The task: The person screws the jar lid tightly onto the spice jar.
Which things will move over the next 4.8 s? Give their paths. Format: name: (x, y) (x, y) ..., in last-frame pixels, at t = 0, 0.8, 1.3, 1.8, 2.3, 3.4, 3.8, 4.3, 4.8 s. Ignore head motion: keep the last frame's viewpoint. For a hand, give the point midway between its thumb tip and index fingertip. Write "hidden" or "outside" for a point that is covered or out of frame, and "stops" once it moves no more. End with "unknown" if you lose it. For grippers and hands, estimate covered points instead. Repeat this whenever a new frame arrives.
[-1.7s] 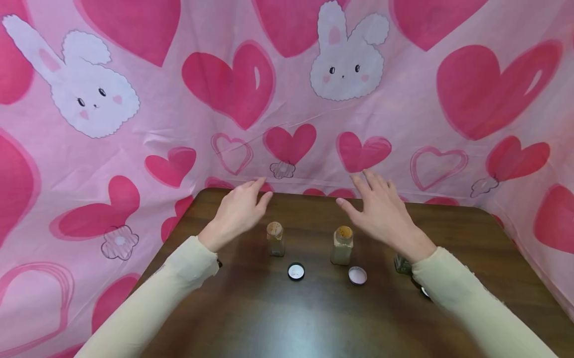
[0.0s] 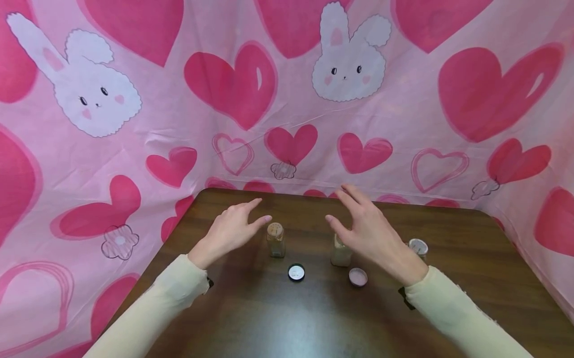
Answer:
left hand: (265, 209) (261, 235) (264, 244) (268, 248) (271, 253) stops
right hand: (332, 207) (316, 228) (312, 237) (309, 244) (307, 251) (303, 263) (301, 265) (299, 269) (298, 272)

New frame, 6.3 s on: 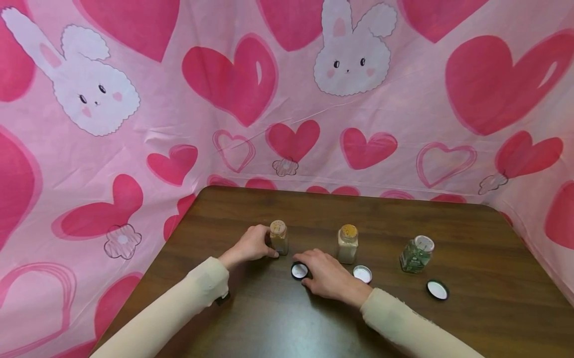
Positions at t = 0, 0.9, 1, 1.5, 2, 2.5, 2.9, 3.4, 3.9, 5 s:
black jar lid with white liner: (300, 271) (299, 271) (299, 271) (300, 272) (302, 264) (302, 256) (301, 253) (300, 249) (300, 242) (298, 237)
right hand: (298, 274) (296, 273) (296, 273) (297, 273) (298, 263) (298, 256) (297, 252) (296, 248) (295, 241) (293, 234)

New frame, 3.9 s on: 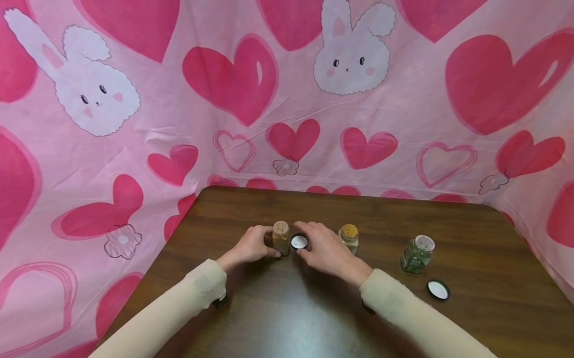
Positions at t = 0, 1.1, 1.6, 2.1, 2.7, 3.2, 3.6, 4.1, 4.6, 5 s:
black jar lid with white liner: (300, 242) (298, 237) (297, 235) (297, 232) (296, 228) (294, 227) (292, 227) (290, 226) (287, 226) (285, 226)
right hand: (295, 240) (293, 234) (293, 232) (291, 229) (290, 230) (289, 230) (288, 230) (285, 230) (280, 230) (278, 229)

